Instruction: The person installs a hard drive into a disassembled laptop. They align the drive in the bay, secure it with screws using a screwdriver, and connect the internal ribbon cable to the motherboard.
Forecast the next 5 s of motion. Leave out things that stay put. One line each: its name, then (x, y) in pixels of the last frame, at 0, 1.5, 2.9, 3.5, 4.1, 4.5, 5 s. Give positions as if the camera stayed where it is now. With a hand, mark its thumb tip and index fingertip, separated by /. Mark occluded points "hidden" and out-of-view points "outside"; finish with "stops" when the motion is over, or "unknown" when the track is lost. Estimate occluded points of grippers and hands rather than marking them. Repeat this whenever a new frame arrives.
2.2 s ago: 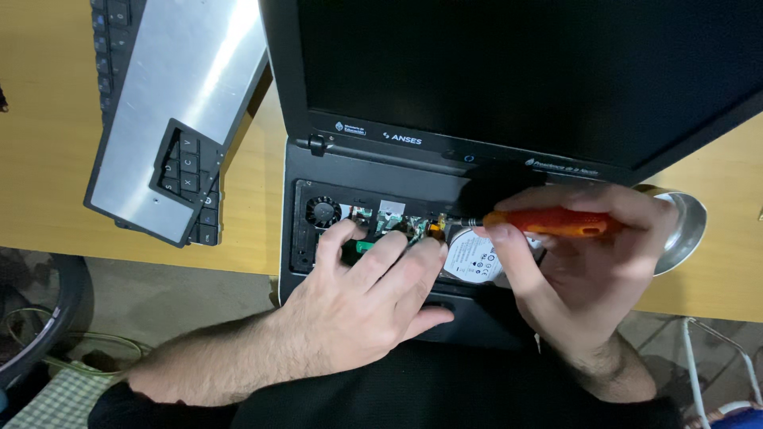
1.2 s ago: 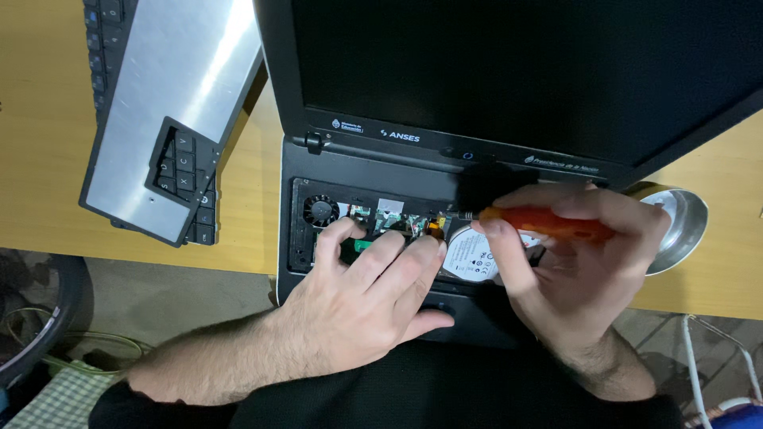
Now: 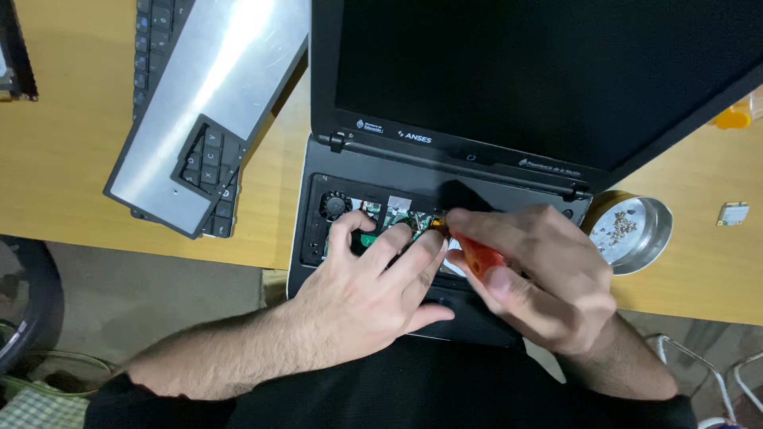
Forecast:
red and orange screwdriver: (475, 250) (475, 243) (486, 233) (480, 233) (479, 245) (506, 252) (575, 292)
left hand: (453, 319)/(436, 247) (452, 319)/(433, 245) (454, 313)/(440, 240) (454, 316)/(448, 232) (456, 313)/(439, 241) (450, 307)/(435, 244) (417, 293)/(387, 302)
right hand: (464, 269)/(472, 247) (456, 259)/(485, 240) (469, 242)/(506, 225) (448, 245)/(490, 236) (470, 242)/(494, 256) (494, 272)/(541, 251) (553, 294)/(607, 265)

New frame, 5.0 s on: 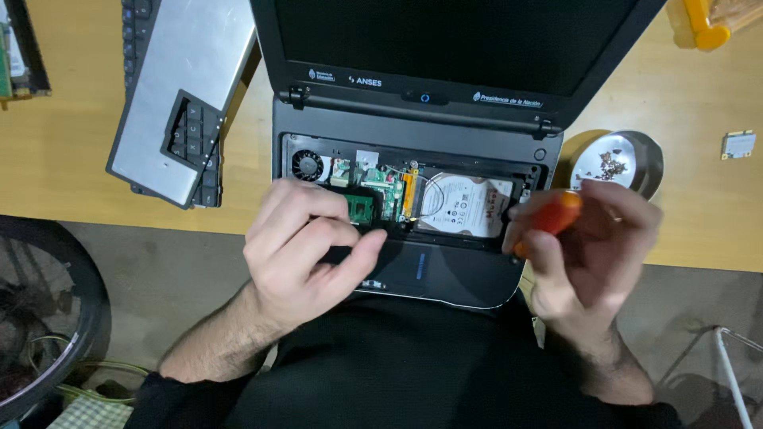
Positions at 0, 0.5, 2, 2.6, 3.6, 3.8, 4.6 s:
red and orange screwdriver: (548, 220) (465, 166) (481, 193) stops
small white wireless card: (738, 144) (738, 144) (738, 144) (738, 144) (738, 146) (730, 201) (377, 261)
left hand: (383, 231)/(356, 243) (376, 242)/(359, 243) (396, 253)/(405, 222) (394, 254)/(401, 220) (392, 256)/(362, 261) (391, 257)/(365, 252) (382, 283)/(350, 266)
right hand: (530, 230)/(578, 187) (478, 178)/(471, 151) (471, 264)/(492, 234) (482, 268)/(500, 255) (737, 155)/(747, 156) (708, 211)/(694, 226) (387, 281)/(397, 269)

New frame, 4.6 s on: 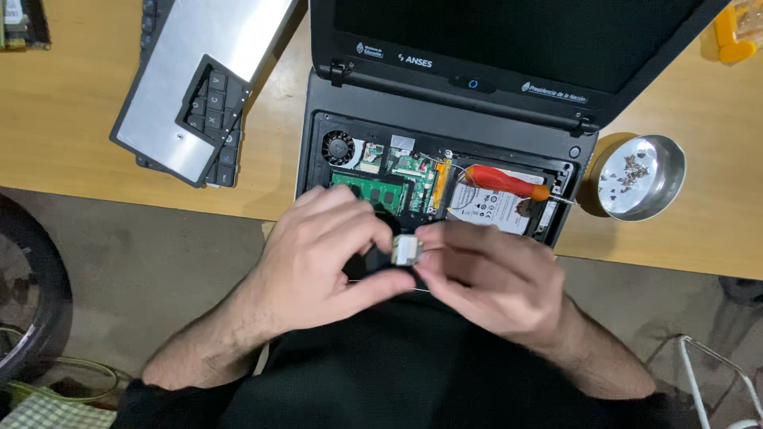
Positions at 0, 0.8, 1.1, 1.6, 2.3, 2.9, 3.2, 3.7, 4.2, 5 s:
red and orange screwdriver: (513, 185) (513, 185) (513, 185) (513, 185) (501, 184) (519, 276) (515, 268) (728, 267) (713, 237) (698, 231)
small white wireless card: (407, 249) (424, 197) (423, 196) (422, 198) (430, 194) (436, 189) (437, 190) (425, 197) (416, 194) (413, 194)
left hand: (411, 271)/(375, 254) (414, 250)/(380, 239) (415, 253)/(381, 238) (418, 261)/(395, 226) (430, 265)/(415, 202) (429, 258)/(429, 203) (419, 259)/(423, 205) (402, 258)/(412, 205) (392, 257)/(400, 204) (389, 259)/(400, 203)
right hand: (414, 271)/(428, 257) (429, 219)/(434, 201) (428, 217)/(436, 210) (440, 238)/(450, 226) (515, 193)/(518, 176) (529, 285)/(512, 255) (512, 283)/(502, 246) (677, 268)/(723, 261) (672, 220)/(726, 224) (652, 211)/(709, 224)

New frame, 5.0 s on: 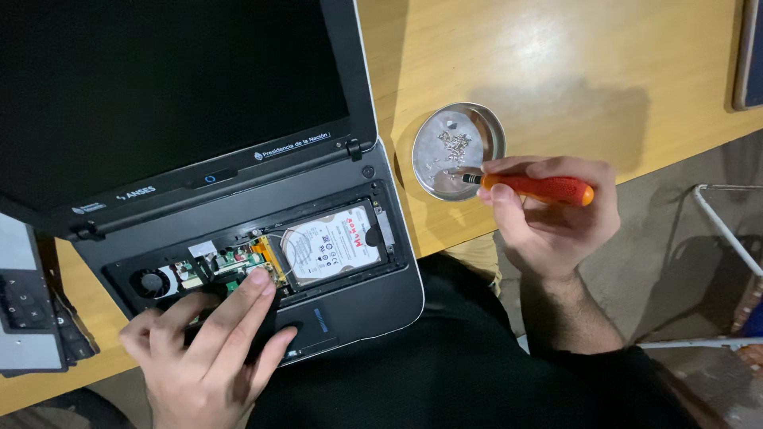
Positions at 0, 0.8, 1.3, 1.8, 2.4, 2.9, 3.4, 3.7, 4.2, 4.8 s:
red and orange screwdriver: (528, 186) (403, 266) (315, 281) (310, 282) (308, 290) (318, 291) (318, 295) (315, 298) (311, 296) (353, 269)
small white wireless card: (259, 275) (246, 281) (244, 284) (241, 286) (244, 283) (245, 284) (241, 284) (235, 286) (242, 280) (241, 283)
tiny metal screw: (445, 173) (327, 283) (264, 293) (267, 291) (264, 292) (273, 289) (272, 287) (273, 286) (271, 286) (301, 275)
left hand: (289, 330)/(261, 282) (294, 324)/(266, 284) (293, 318)/(263, 286) (289, 320)/(270, 300) (299, 321)/(277, 295) (303, 321)/(276, 293) (305, 324)/(275, 293) (309, 331)/(273, 290) (313, 329)/(277, 288) (316, 332)/(279, 285)
right hand: (488, 178)/(537, 172) (402, 273)/(417, 234) (319, 281)/(344, 256) (315, 283)/(342, 266) (316, 291)/(339, 274) (326, 293)/(342, 279) (329, 295)/(342, 289) (324, 299)/(343, 298) (328, 300)/(336, 291) (392, 254)/(361, 260)

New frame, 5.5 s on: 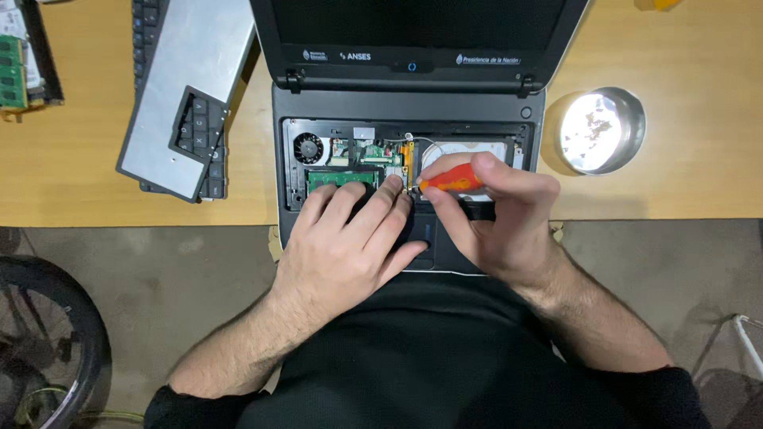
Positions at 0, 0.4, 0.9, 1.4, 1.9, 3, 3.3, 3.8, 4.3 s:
red and orange screwdriver: (453, 180) (444, 177) (424, 179) (415, 187) (410, 190) (413, 194) (425, 183) (424, 183) (421, 193)
right hand: (430, 195)/(478, 167) (428, 197)/(462, 161) (419, 196)/(433, 159) (407, 191)/(425, 173) (409, 189)/(424, 177) (412, 191)/(431, 182) (419, 189)/(448, 167) (406, 188)/(437, 166) (406, 198)/(442, 182)

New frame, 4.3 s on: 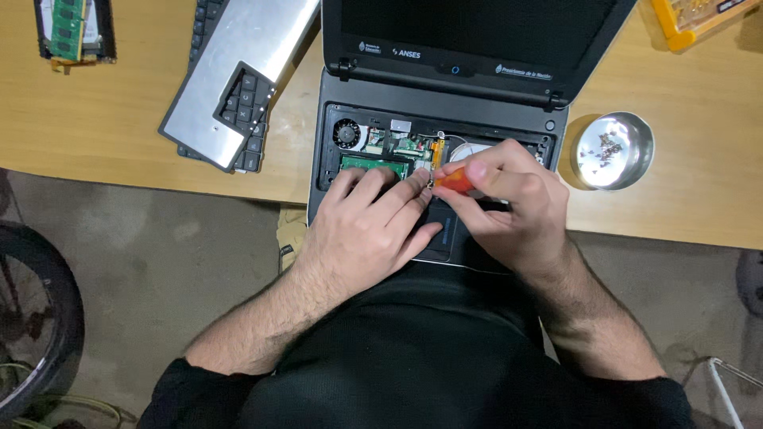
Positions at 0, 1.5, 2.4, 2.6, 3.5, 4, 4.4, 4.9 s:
red and orange screwdriver: (454, 181) (671, 150) stops
thin gray antenna wire: hidden (476, 158) (474, 159) (469, 158) (459, 160) stops
tiny metal screw: (429, 186) (438, 200) hidden hidden hidden hidden hidden hidden
left hand: (439, 223)/(424, 193) (453, 266)/(440, 216) (452, 193)/(447, 181) (454, 191)/(445, 181) (436, 181)/(433, 179) (423, 194)/(417, 188) (430, 196)/(427, 175) (439, 196)/(429, 177)
right hand: (433, 189)/(475, 173) (467, 185)/(463, 181) (462, 189)/(462, 174) (458, 192)/(456, 178) (453, 187)/(457, 178) (449, 184)/(450, 178) stops

